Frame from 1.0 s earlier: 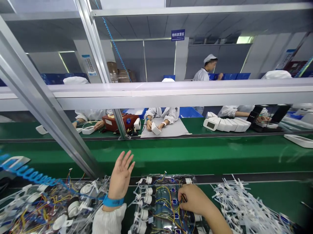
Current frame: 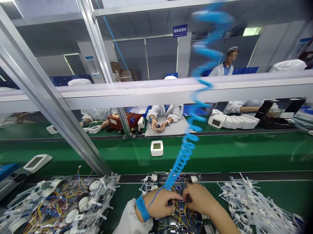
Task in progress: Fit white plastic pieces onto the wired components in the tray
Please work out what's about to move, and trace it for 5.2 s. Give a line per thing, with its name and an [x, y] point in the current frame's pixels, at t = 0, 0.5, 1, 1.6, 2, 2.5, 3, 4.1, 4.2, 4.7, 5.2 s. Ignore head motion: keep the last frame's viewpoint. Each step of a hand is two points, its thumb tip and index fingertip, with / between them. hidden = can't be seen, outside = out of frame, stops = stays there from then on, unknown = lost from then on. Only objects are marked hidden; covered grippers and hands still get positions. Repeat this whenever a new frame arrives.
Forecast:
bunch of wired pump motors: [194, 181] [194, 181] [194, 181] [194, 181] [194, 181] [194, 181] [218, 225] outside outside outside outside
left hand: [172, 212]/[183, 198] [170, 204]/[174, 199] [169, 206]/[163, 194] [165, 178]/[160, 187] [158, 177]/[153, 186] [179, 228]/[186, 212] [168, 214]/[168, 214] [204, 212]/[201, 198] [203, 207]/[203, 201] [195, 197]/[197, 202] [212, 228]/[210, 222]
right hand: [191, 207]/[184, 203] [191, 205]/[187, 202] [189, 196]/[188, 196] [177, 214]/[174, 205] [196, 215]/[192, 210] [191, 212]/[187, 210] [190, 209]/[191, 211] [203, 162]/[200, 175] [203, 163]/[200, 176] [196, 170]/[195, 178] [198, 174]/[195, 176]

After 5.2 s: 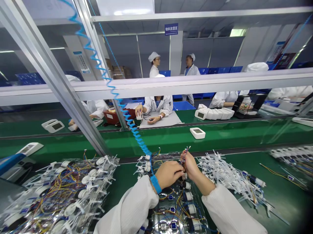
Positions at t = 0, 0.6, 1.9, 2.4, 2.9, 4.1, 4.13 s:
bunch of wired pump motors: [185, 177] [184, 174] [115, 187] [117, 183] [122, 185] [128, 173] [128, 173]
left hand: [185, 176]/[184, 174] [150, 136]/[149, 140] [113, 163]/[118, 164] [111, 160]/[114, 169] [118, 162]/[122, 165] [134, 212]/[135, 213] [133, 210]/[135, 212]
right hand: [180, 150]/[178, 152] [185, 148]/[185, 157] [113, 169]/[108, 177] [125, 173]/[123, 168] [189, 166]/[188, 160] [186, 170]/[183, 168] [185, 171]/[181, 170]

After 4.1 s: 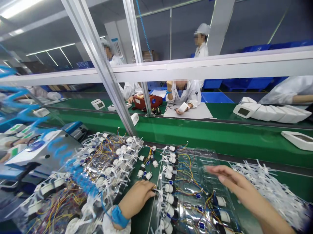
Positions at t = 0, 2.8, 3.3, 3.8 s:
black and white wired pump motor: [219, 201] [207, 157] [195, 170] [199, 168]
right hand: [217, 175]/[211, 172] [211, 155]/[202, 147] [210, 168]/[187, 162] [221, 166]/[190, 157]

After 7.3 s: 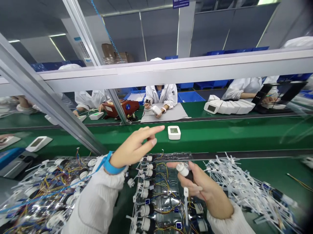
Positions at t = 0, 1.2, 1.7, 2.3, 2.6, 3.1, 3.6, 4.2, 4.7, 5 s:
black and white wired pump motor: [185, 171] [181, 163] [183, 165] [174, 169] [174, 171] [173, 171] [171, 174] [171, 175] stops
white plastic tube connector: [186, 194] [173, 180] [164, 168] [167, 164] [167, 167] [166, 166] [165, 169] [165, 170] stops
left hand: [155, 140]/[165, 128] [165, 157]/[173, 149] [169, 170]/[170, 164] [164, 163]/[169, 164] [167, 166]/[170, 166] [167, 165]/[168, 167] [167, 166]/[168, 169] [168, 168]/[170, 172] stops
right hand: [188, 160]/[169, 167] [182, 155]/[174, 167] [185, 157]/[174, 158] [173, 173]/[169, 173] [172, 174]/[168, 173] [171, 175]/[167, 174] [168, 178]/[166, 179] [168, 178]/[169, 183] stops

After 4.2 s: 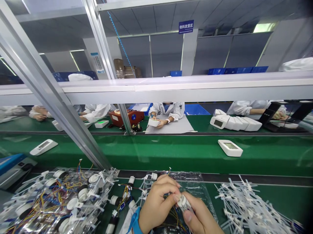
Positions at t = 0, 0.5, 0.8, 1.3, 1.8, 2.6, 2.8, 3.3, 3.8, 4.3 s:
black and white wired pump motor: [184, 204] [186, 206] [187, 207] [187, 207] [190, 204] [184, 198] stops
white plastic tube connector: [177, 197] [179, 199] [180, 199] [180, 200] [174, 185] [172, 183] [175, 185] [171, 178] [175, 180] [175, 183]
left hand: [181, 195]/[182, 200] [182, 198]/[183, 200] [182, 197]/[183, 202] [182, 197]/[182, 201] [175, 189]/[170, 169] [168, 187]/[170, 195] [175, 193]/[179, 196] [162, 181]/[167, 183] [175, 195]/[184, 194] [176, 196]/[179, 203]
right hand: [182, 210]/[180, 214] [181, 209]/[181, 213] [181, 212]/[181, 215] [181, 213]/[183, 216] [185, 208]/[186, 214] [181, 204]/[176, 198] [181, 204]/[176, 197] [181, 203]/[175, 192] [182, 204]/[177, 195] [181, 205]/[177, 199]

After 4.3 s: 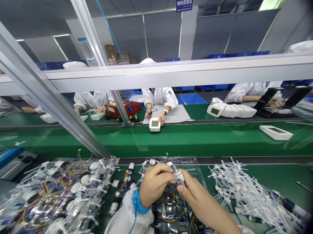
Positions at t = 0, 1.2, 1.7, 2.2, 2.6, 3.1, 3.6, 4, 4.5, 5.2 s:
black and white wired pump motor: [179, 177] [181, 182] [181, 180] [183, 178] [182, 179] [183, 179] [183, 187] [185, 176] [171, 168] [192, 164]
white plastic tube connector: [171, 165] [171, 170] [172, 169] [172, 167] [172, 169] [173, 170] [172, 176] [175, 168] [167, 162] [199, 163]
left hand: [171, 176]/[174, 181] [175, 180]/[177, 187] [177, 181]/[179, 186] [175, 179]/[177, 183] [176, 179]/[179, 185] [178, 182]/[181, 185] [176, 190]/[179, 193] [174, 201]/[178, 194] [176, 161]/[177, 166] [196, 167]/[193, 160]
right hand: [176, 183]/[173, 178] [177, 188]/[176, 188] [179, 185]/[179, 185] [180, 185]/[179, 184] [181, 186]/[180, 183] [180, 186]/[180, 180] [178, 195]/[177, 192] [181, 185]/[180, 165] [183, 209]/[174, 178] [276, 184]/[272, 187]

